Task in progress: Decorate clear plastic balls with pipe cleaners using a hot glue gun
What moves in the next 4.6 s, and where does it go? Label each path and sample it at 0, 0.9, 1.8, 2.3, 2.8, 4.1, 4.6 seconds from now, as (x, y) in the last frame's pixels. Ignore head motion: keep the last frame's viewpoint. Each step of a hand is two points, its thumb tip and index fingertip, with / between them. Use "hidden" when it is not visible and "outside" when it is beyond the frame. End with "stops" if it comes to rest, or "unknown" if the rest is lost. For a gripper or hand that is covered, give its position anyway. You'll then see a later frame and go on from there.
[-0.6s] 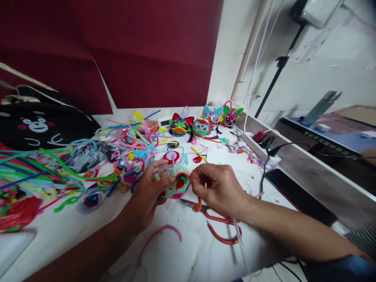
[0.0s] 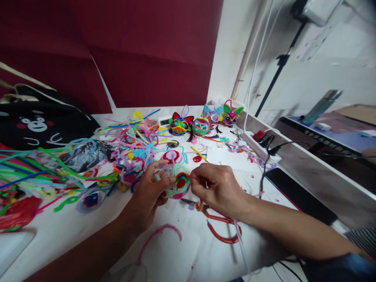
clear ball decorated with pale green pipe cleaners: (175, 183) (173, 180) (162, 184) (168, 188) stops
orange pipe cleaner: (200, 204) (200, 170) (198, 167) (193, 173) (197, 171) (188, 162) (190, 163)
red-handled scissors: (213, 218) (213, 218) (213, 218) (213, 218) (213, 218) (213, 218) (208, 209)
yellow hot glue gun: hidden (234, 207) (234, 207) hidden hidden (242, 192) (244, 189)
left hand: (177, 177)/(169, 163) (168, 166)/(171, 165) (157, 173)/(153, 169) (187, 170)/(181, 187) (190, 182)/(193, 189) (176, 160)/(175, 169) (181, 162)/(175, 171)
right hand: (197, 184)/(193, 188) (201, 171)/(199, 172) (205, 172)/(203, 175) (203, 178)/(200, 182) (204, 176)/(204, 177) (244, 209)/(238, 200) (218, 214)/(211, 209)

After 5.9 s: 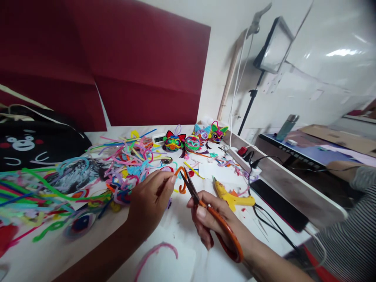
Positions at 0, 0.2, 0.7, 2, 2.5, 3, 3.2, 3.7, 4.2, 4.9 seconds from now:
orange pipe cleaner: (182, 171) (182, 175) (184, 175) (181, 179) (165, 170) (167, 166) (165, 166) (162, 168) (164, 163) (162, 163)
red-handled scissors: (204, 208) (205, 204) (205, 202) (195, 209) (200, 204) stops
left hand: (173, 178)/(176, 182) (175, 182)/(178, 186) (177, 185)/(180, 188) (176, 182)/(172, 193) (161, 176)/(159, 187) (163, 171)/(165, 170) (161, 171)/(160, 175) (158, 171)/(155, 182) (156, 167)/(160, 163) (160, 167)/(157, 179)
right hand: (195, 210)/(190, 211) (194, 204)/(188, 204) (194, 200)/(190, 204) (190, 188)/(186, 178) (172, 173)/(169, 178) (171, 169)/(166, 172) (169, 168)/(163, 170) (166, 169)/(161, 174) (170, 164)/(165, 168) (167, 165)/(163, 167)

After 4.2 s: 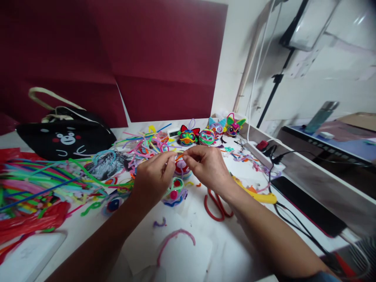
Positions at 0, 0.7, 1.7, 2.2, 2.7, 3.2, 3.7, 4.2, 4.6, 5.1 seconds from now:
clear ball decorated with pale green pipe cleaners: (175, 191) (175, 191) (175, 191) (175, 191) (175, 190) (175, 191) (174, 172) (179, 170) (177, 170) (176, 170)
orange pipe cleaner: (180, 156) (178, 155) (180, 157) (179, 159) (184, 161) (181, 164) (180, 161) stops
left hand: (173, 159)/(177, 156) (177, 159)/(175, 170) (178, 160)/(175, 168) (178, 158)/(174, 168) (180, 197)/(173, 176) (176, 202)/(176, 179) (173, 182)/(169, 154) (177, 179)/(178, 161) stops
right hand: (187, 157)/(181, 160) (184, 157)/(180, 159) (184, 158)/(181, 164) (183, 162)/(184, 161) (189, 163)/(186, 164) (187, 166)/(186, 168) (185, 162)/(184, 164) (187, 160)/(185, 162) (186, 161)/(180, 161) (188, 162)/(181, 162)

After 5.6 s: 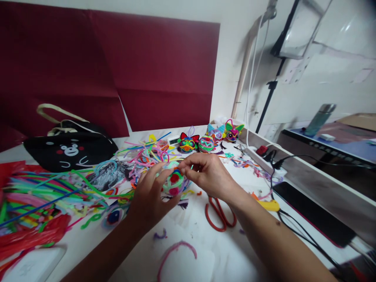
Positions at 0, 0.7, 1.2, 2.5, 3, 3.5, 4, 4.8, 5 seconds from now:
clear ball decorated with pale green pipe cleaners: (174, 181) (173, 178) (168, 176) (174, 191) (173, 193) (172, 194) (171, 194) (169, 191) (168, 190)
left hand: (175, 188)/(173, 172) (175, 187)/(170, 171) (175, 185)/(166, 172) (174, 180)/(170, 180) (178, 184)/(172, 184) (176, 187)/(170, 187) (173, 186)/(168, 189) (171, 183)/(168, 186) (171, 183)/(166, 187)
right hand: (184, 170)/(178, 172) (187, 162)/(181, 161) (178, 182)/(175, 158) (186, 191)/(173, 168) (184, 194)/(170, 171) (181, 194)/(169, 172) (179, 193)/(171, 171) (205, 175)/(201, 170) (224, 198)/(220, 201)

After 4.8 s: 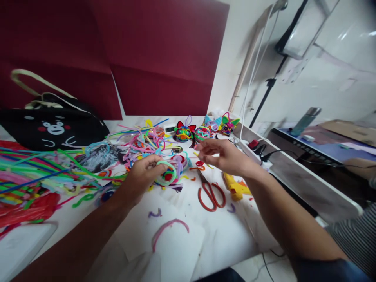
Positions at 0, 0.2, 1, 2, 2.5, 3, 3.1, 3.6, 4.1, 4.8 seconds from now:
yellow hot glue gun: (236, 186) (235, 186) (232, 184) (215, 195) (212, 193) (210, 191) (210, 191) (208, 192) (206, 196) (203, 201)
curved pink pipe cleaner: hidden hidden hidden (205, 204) (202, 201) (200, 200) (200, 200) (199, 200) (197, 202) (190, 205)
right hand: (202, 160)/(198, 155) (216, 183)/(213, 185) (241, 191)/(236, 186) (213, 209)/(206, 203) (210, 204)/(206, 204) (208, 201)/(204, 202) (208, 202)/(204, 203) (205, 202)/(201, 197) (205, 204)/(199, 195) (205, 208)/(196, 196)

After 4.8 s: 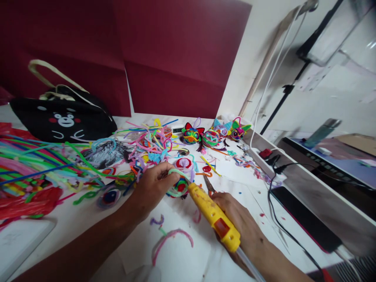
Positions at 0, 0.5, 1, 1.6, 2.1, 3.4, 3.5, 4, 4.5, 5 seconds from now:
clear ball decorated with pale green pipe cleaners: (179, 183) (179, 184) (179, 184) (177, 182) (181, 185) (184, 195) (184, 195) (187, 194) (190, 197) (189, 197)
yellow hot glue gun: (215, 215) (216, 216) (216, 216) (230, 200) (229, 200) (230, 206) stops
curved pink pipe cleaner: (198, 217) (176, 237) stops
left hand: (182, 174)/(177, 180) (181, 175)/(177, 180) (180, 177)/(178, 179) (180, 175)/(177, 178) (181, 179)/(178, 182) (186, 188)/(182, 191) (186, 189)/(183, 191) (189, 182)/(190, 182) (193, 189)/(189, 187) (197, 191)/(189, 188)
right hand: (216, 223)/(207, 208) (218, 222)/(211, 213) (219, 223)/(211, 210) (237, 215)/(228, 196) (235, 203)/(224, 189) (192, 193)/(193, 180) (192, 194)/(192, 179) (195, 187)/(197, 171) (197, 190)/(195, 172) (196, 191)/(195, 173)

